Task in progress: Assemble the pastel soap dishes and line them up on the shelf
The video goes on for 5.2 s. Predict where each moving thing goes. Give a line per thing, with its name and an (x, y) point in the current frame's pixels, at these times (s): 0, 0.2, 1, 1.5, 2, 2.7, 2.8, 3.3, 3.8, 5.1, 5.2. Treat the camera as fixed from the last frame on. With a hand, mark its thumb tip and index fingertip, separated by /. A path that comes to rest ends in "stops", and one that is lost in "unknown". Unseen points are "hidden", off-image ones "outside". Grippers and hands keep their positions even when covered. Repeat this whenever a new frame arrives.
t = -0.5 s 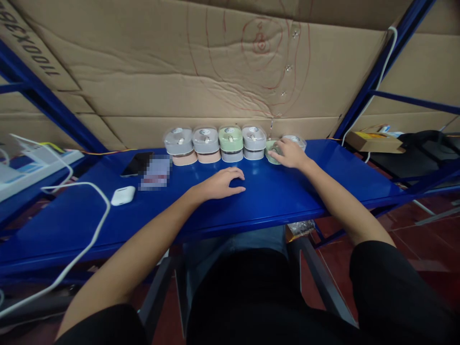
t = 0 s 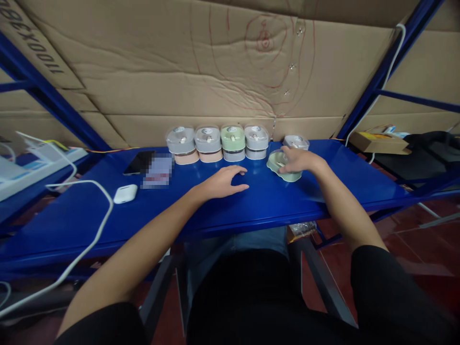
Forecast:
green soap dish: (283, 165) (259, 177) (247, 166) (232, 164) (255, 182) (257, 179) (257, 178) (256, 178) (255, 178) (300, 135) (300, 135)
clear plastic lid: (282, 160) (259, 174) (277, 162) (276, 162) (276, 162) (260, 165) (258, 172) (256, 174) (255, 174) (300, 130) (300, 130)
cream soap dish base: (287, 177) (267, 191) (254, 190) (254, 190) (254, 190) (254, 190) (254, 190) (257, 192) hidden hidden hidden
left hand: (248, 187)/(248, 173) (251, 194)/(248, 160) (244, 177)/(241, 175) (233, 177)/(227, 170) (250, 198)/(250, 186) (251, 197)/(248, 156) (252, 195)/(245, 153) (250, 195)/(246, 155) (250, 194)/(246, 159) (244, 179)/(242, 163) (244, 179)/(242, 163)
right hand: (275, 173)/(275, 154) (265, 192)/(247, 161) (274, 178)/(269, 156) (274, 178)/(268, 158) (273, 177)/(268, 158) (266, 182)/(254, 156) (262, 188)/(247, 162) (257, 190)/(243, 166) (259, 197)/(249, 164) (251, 161)/(251, 129) (252, 159)/(250, 132)

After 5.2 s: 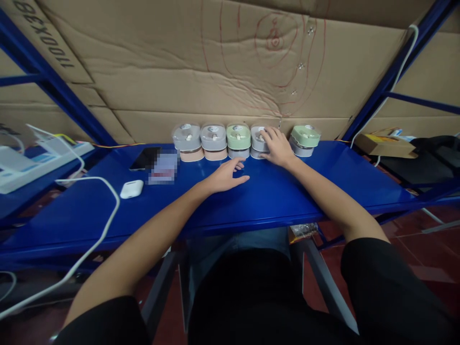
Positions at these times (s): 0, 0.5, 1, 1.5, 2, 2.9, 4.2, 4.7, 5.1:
grey soap dish: (260, 137) (260, 158) (253, 176) (254, 175) (253, 172) (253, 173) (260, 180) (258, 177) (255, 176)
clear plastic lid: (260, 132) (259, 151) (253, 172) (280, 161) (280, 162) (280, 163) (274, 150) (258, 170) (255, 172)
cream soap dish base: hidden (258, 169) (257, 178) (256, 188) (256, 188) (256, 188) (256, 188) (256, 188) (263, 189)
left hand: (249, 178)/(247, 162) (248, 168)/(245, 153) (255, 195)/(253, 159) (250, 183)/(251, 177) (250, 175)/(248, 177) (250, 187)/(243, 177) (253, 195)/(259, 170) (257, 193)/(246, 152) (256, 192)/(247, 153)
right hand: (256, 158)/(256, 132) (266, 164)/(263, 143) (255, 193)/(242, 164) (279, 172)/(276, 157) (281, 178)/(275, 159) (276, 177)/(275, 160) (266, 166)/(267, 142) (258, 186)/(250, 161) (253, 188)/(246, 162)

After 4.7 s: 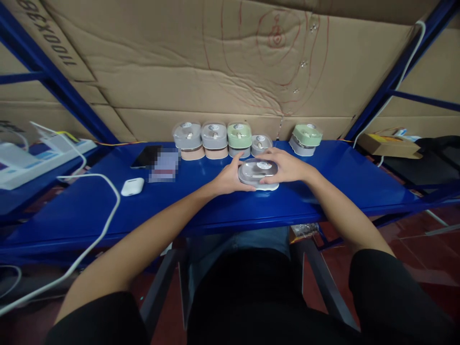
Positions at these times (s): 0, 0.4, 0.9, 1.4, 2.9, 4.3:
grey soap dish: (258, 175) (255, 175) (265, 167) (283, 147) stops
grey soap dish: (262, 145) (262, 145) (262, 145) (262, 145) (255, 175) (257, 175)
clear plastic lid: (258, 169) (255, 171) (266, 163) (284, 142) stops
clear plastic lid: (262, 141) (262, 141) (262, 141) (262, 141) (259, 160) (283, 162)
left hand: (257, 192)/(247, 150) (256, 191)/(247, 152) (248, 182)/(243, 153) (247, 180)/(244, 157) (253, 192)/(254, 155) (255, 190)/(253, 177)
right hand: (259, 184)/(250, 159) (254, 187)/(246, 161) (269, 183)/(268, 157) (283, 156)/(292, 151) (258, 176)/(253, 155) (276, 175)/(278, 162)

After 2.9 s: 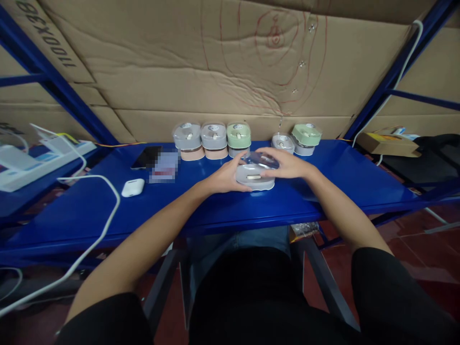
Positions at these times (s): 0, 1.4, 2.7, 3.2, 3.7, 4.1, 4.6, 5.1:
grey soap dish: (255, 175) (258, 175) (256, 160) (285, 134) stops
green soap dish: (239, 135) (239, 135) (239, 135) (239, 135) (239, 135) (239, 137) (255, 162) (259, 175)
clear plastic lid: (259, 160) (283, 162) (256, 156) (285, 130) stops
clear plastic lid: (239, 130) (239, 130) (239, 130) (239, 130) (239, 130) (239, 131) (254, 156) (260, 171)
left hand: (253, 192)/(254, 155) (255, 190)/(253, 178) (248, 175)/(238, 142) (243, 165)/(236, 138) (238, 159)/(233, 137) (236, 156)/(231, 139) (246, 165)/(242, 150) (260, 191)/(254, 158)
right hand: (259, 176)/(253, 155) (276, 175)/(278, 162) (260, 174)/(256, 148) (273, 138)/(291, 129) (246, 148)/(252, 118) (245, 149)/(238, 128) (261, 170)/(256, 149) (256, 188)/(248, 162)

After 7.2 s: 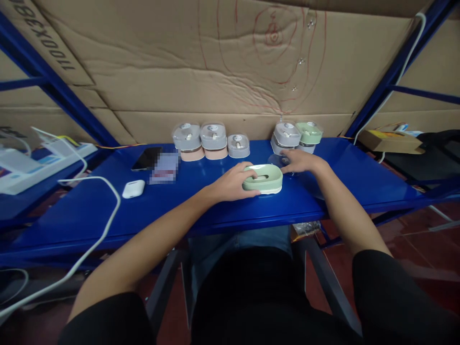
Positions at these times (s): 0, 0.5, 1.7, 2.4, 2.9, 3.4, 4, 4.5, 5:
green soap dish: (262, 178) (263, 180) (255, 173) (262, 161) (261, 147) stops
grey soap dish: (239, 146) (239, 146) (239, 146) (239, 146) (239, 146) (239, 146) (250, 167) (248, 174) (254, 174)
clear plastic lid: (280, 161) (279, 160) (256, 170) (262, 156) (262, 142) stops
clear plastic lid: (239, 141) (239, 141) (239, 141) (239, 141) (239, 141) (239, 141) (249, 161) (248, 170) (282, 155)
cream soap dish base: hidden hidden hidden hidden hidden hidden hidden (258, 192) (253, 183)
left hand: (259, 194)/(257, 182) (255, 197)/(264, 181) (255, 190)/(254, 159) (250, 177)/(252, 171) (248, 175)/(249, 168) (244, 171)/(244, 169) (237, 159)/(233, 164) (249, 191)/(250, 156) (251, 183)/(252, 177)
right hand: (277, 173)/(276, 159) (276, 173)/(276, 158) (254, 187)/(244, 160) (267, 172)/(270, 155) (266, 158)/(266, 156) (249, 167)/(247, 152) (240, 160)/(245, 151) (249, 190)/(238, 164) (269, 163)/(275, 158)

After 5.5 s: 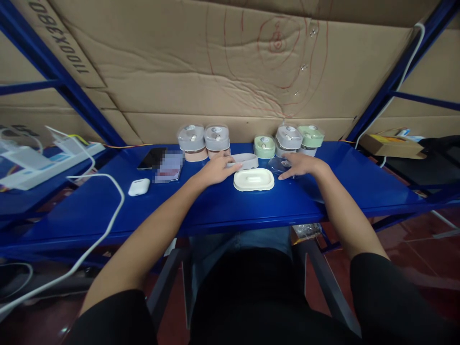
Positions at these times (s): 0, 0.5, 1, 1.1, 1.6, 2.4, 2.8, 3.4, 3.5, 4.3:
grey soap dish: (242, 162) (254, 168) (260, 176) (259, 176) (260, 178) (256, 175) (249, 170) (264, 133) stops
clear plastic lid: (280, 165) (281, 164) (283, 163) (284, 158) (283, 148) (256, 172) (249, 166) (263, 128) stops
cream soap dish base: (254, 180) (254, 180) (254, 180) (254, 180) (254, 180) (264, 189) hidden hidden hidden hidden
left hand: (241, 165)/(236, 168) (251, 175)/(245, 174) (253, 191)/(256, 173) (253, 191)/(257, 171) (251, 192)/(256, 176) (255, 192)/(252, 159) (245, 184)/(244, 154) (242, 168)/(241, 162) (241, 167)/(240, 163) (208, 140)/(211, 143)
right hand: (279, 179)/(277, 159) (276, 179)/(277, 161) (276, 176)/(278, 161) (276, 173)/(280, 158) (271, 163)/(278, 143) (254, 189)/(246, 163) (251, 185)/(247, 157) (252, 138)/(269, 122) (248, 137)/(265, 126) (219, 156)/(210, 135)

